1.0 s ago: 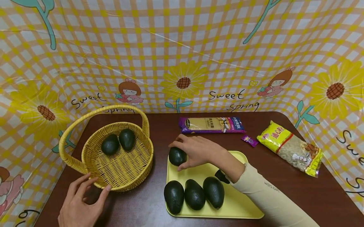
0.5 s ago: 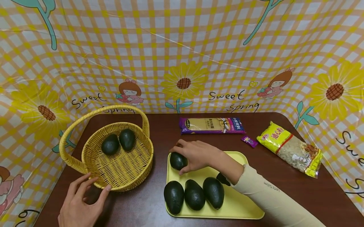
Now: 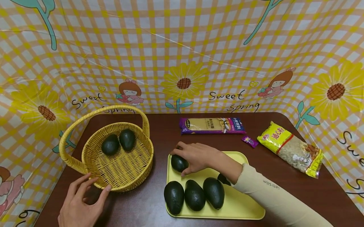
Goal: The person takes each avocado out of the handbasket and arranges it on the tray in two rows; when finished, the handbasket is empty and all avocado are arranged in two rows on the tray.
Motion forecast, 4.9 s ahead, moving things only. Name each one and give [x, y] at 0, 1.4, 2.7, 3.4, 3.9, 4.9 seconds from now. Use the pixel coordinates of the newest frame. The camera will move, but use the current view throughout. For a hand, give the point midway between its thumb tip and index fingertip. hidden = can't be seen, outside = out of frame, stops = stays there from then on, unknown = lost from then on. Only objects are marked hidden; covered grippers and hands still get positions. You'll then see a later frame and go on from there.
right hand: [185, 164] [187, 162] [180, 154] [166, 152] [158, 153] [147, 153]

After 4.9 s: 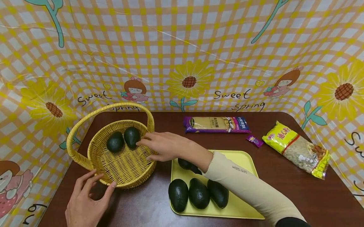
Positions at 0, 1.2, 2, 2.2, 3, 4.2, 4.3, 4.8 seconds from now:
dark green avocado: [132, 137] [132, 137] [131, 137] [131, 138] [132, 141] [135, 148] [136, 148] [139, 149]
right hand: [152, 151] [143, 144] [139, 141] [139, 140] [140, 144] [143, 148] [143, 149] [146, 150]

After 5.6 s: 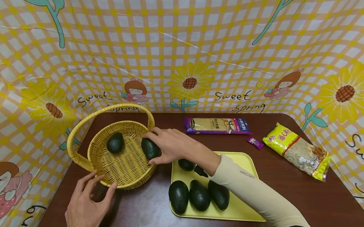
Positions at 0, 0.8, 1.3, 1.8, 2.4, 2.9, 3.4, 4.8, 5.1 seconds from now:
dark green avocado: [151, 149] [163, 148] [173, 147] [180, 147] [188, 150] [195, 152] [202, 155] [204, 161] [204, 161]
right hand: [156, 149] [169, 148] [178, 148] [187, 148] [194, 150] [201, 153] [207, 155] [210, 161] [209, 161]

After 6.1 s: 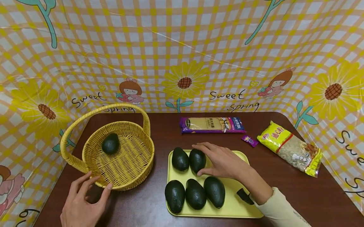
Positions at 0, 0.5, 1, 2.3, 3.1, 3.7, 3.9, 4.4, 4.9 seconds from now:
right hand: [204, 159] [200, 156] [195, 155] [182, 155] [174, 155] [168, 155] [167, 155] [159, 156] [152, 155]

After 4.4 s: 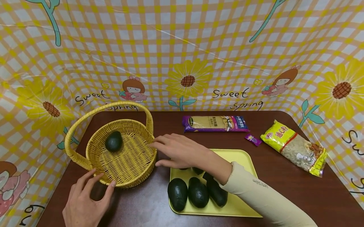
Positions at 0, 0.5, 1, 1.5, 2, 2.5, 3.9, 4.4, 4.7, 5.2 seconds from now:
right hand: [162, 154] [155, 154] [148, 153] [142, 151] [137, 151] [132, 150] [121, 142] stops

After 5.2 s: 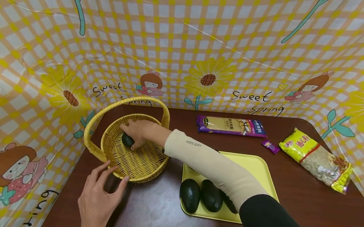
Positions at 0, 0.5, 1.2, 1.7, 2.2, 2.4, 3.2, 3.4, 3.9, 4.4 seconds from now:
dark green avocado: [129, 140] [134, 140] [144, 146] [154, 146] [166, 148] [169, 149] [188, 153] [193, 155] [205, 158] [221, 163]
right hand: [136, 137] [141, 141] [151, 147] [161, 148] [172, 149] [174, 150] [191, 153] [196, 155] [210, 158] [226, 163]

